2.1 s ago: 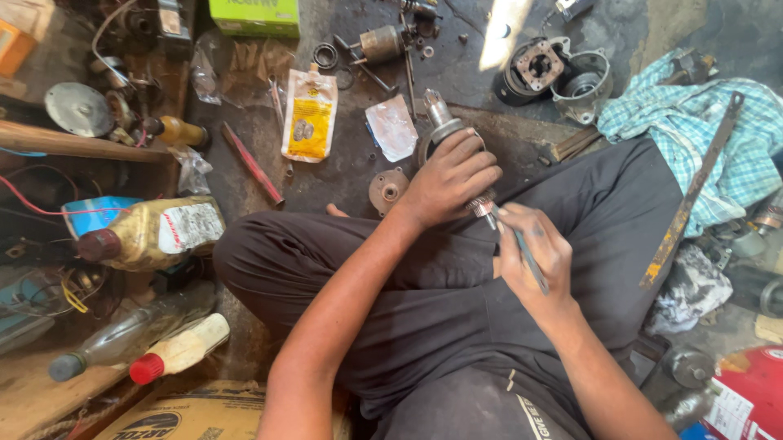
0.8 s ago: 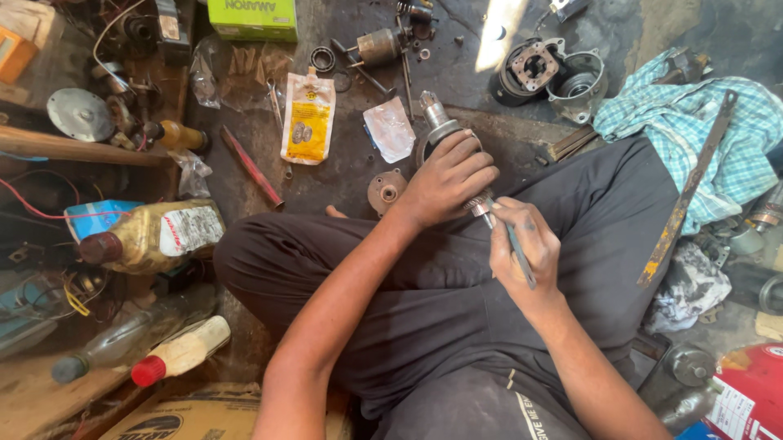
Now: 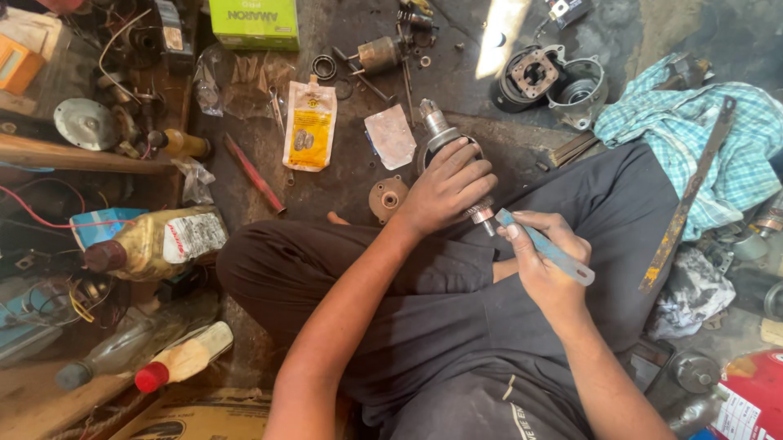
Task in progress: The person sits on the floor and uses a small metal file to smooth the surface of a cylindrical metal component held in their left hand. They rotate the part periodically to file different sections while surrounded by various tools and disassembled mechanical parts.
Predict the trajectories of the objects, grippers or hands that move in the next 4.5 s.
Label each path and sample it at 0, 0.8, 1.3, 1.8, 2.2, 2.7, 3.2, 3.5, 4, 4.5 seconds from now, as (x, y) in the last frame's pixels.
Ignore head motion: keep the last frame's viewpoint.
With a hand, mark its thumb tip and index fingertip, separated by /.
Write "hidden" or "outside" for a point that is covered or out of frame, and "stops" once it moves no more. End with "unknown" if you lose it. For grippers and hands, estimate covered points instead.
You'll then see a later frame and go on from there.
small flat blue-grey metal file: (546, 247) (521, 257) (520, 258) (519, 252) (524, 255) (525, 249) (527, 252) (528, 254) (522, 250) (532, 261)
right hand: (513, 226)/(517, 218) (496, 225)/(500, 219) (497, 227)/(500, 221) (502, 228)/(502, 221) (500, 224)/(503, 218) (502, 222)/(506, 213) (501, 226)/(503, 217) (501, 223)/(505, 214) (501, 227)/(504, 219) (508, 248)/(507, 239)

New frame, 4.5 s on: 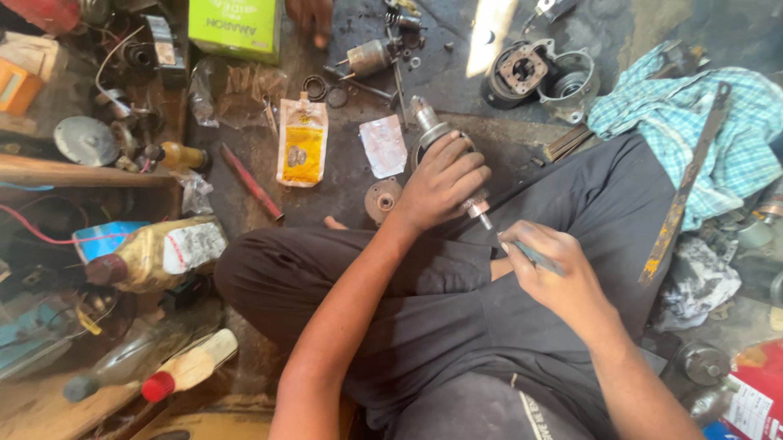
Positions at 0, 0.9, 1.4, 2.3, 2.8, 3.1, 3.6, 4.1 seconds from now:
small flat blue-grey metal file: (533, 255) (535, 245) (534, 245) (519, 238) (519, 249) (539, 248) (526, 242) (513, 247)
right hand: (509, 243)/(506, 234) (500, 221)/(508, 216) (499, 221)/(509, 214) (494, 211)/(500, 208) (496, 218)/(500, 215) (503, 220)/(514, 213) (495, 214)/(504, 211) (492, 214)/(494, 210)

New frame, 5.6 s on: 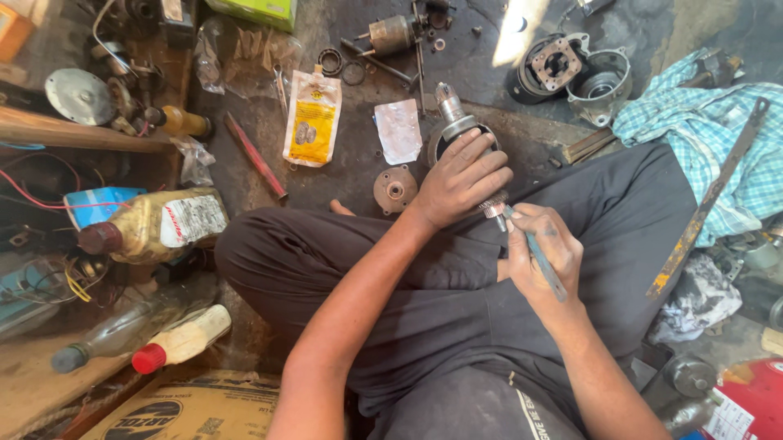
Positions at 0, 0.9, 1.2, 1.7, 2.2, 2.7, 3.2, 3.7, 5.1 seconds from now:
small flat blue-grey metal file: (538, 254) (553, 240) (542, 244) (546, 243) (544, 244) (529, 253) (538, 255) (527, 254) (559, 252)
left hand: (495, 186)/(505, 170) (505, 181)/(503, 169) (508, 181)/(505, 168) (461, 195)/(454, 170) (494, 169)/(507, 171) (494, 173)/(513, 174) (497, 172)/(509, 175) (496, 169)/(510, 178) (490, 172)/(509, 184)
right hand: (509, 214)/(516, 211) (517, 212)/(527, 208) (514, 208)/(526, 209) (512, 208)/(523, 208) (510, 210)/(521, 208) (506, 219)/(514, 215) (511, 218)/(520, 216) (509, 216)/(515, 213) (520, 221)/(535, 219)

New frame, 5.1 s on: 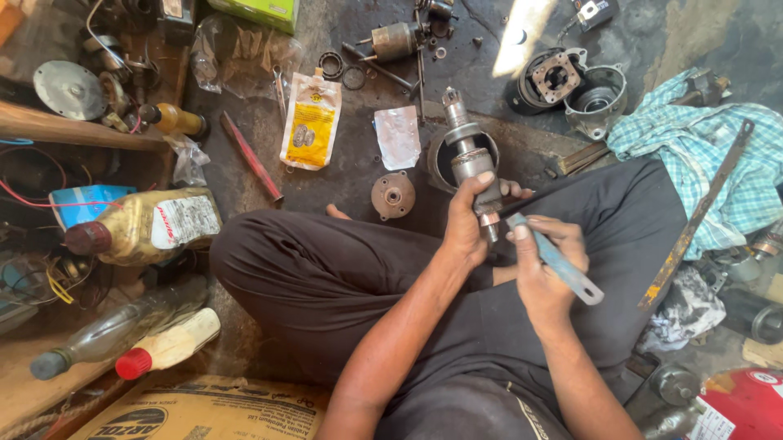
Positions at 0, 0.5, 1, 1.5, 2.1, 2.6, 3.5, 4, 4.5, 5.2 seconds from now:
small flat blue-grey metal file: (554, 258) (534, 260) (526, 260) (532, 258) (523, 267) (521, 260) (527, 260) (527, 269) (524, 266) (546, 262)
right hand: (516, 227)/(530, 224) (502, 228)/(517, 225) (499, 232)/(508, 228) (500, 229)/(512, 225) (498, 227)/(508, 227) (499, 228)/(508, 226) (500, 220)/(512, 223) (500, 226)/(509, 226) (500, 228)/(509, 227) (509, 235)/(522, 228)

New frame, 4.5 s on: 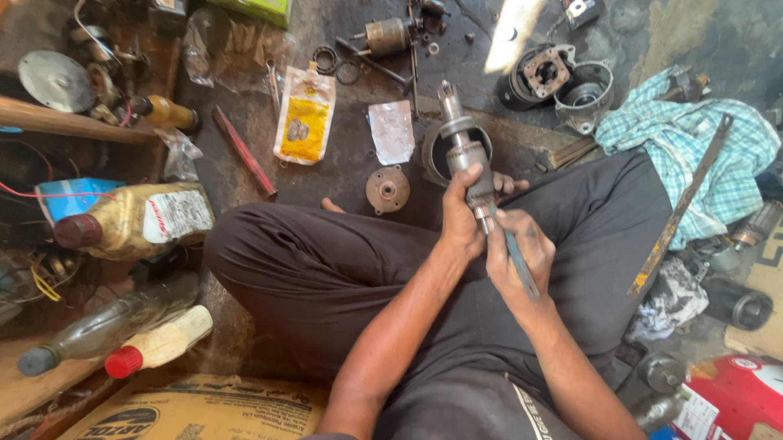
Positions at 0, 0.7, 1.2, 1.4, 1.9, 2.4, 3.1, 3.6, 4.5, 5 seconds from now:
small flat blue-grey metal file: (517, 258) (539, 254) (526, 251) (522, 256) (530, 258) (522, 252) (515, 251) (525, 256) (517, 262) (519, 255)

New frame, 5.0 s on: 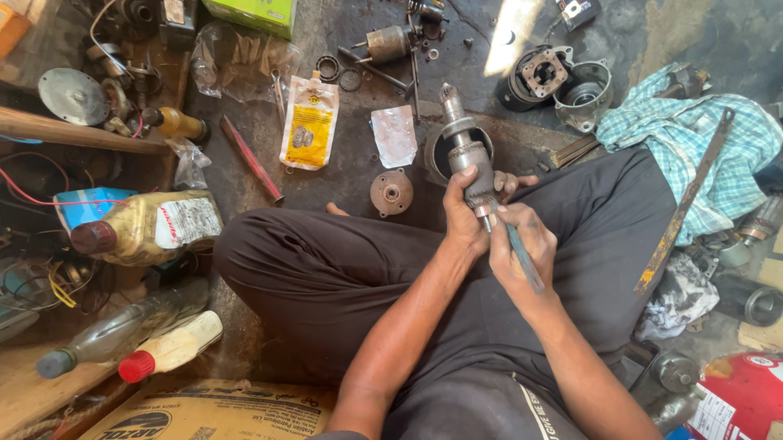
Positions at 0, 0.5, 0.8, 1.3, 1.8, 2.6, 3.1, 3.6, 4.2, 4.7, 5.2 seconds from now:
small flat blue-grey metal file: (521, 252) (521, 246) (564, 246) (532, 249) (525, 255) (521, 248) (516, 255) (531, 252) (527, 251) (524, 245) (525, 255)
right hand: (496, 216)/(504, 214) (493, 217)/(502, 215) (520, 221)/(529, 219) (495, 219)/(508, 216) (497, 219)/(507, 219) (495, 218)/(506, 219) (495, 225)/(504, 225) (497, 221)/(509, 215) stops

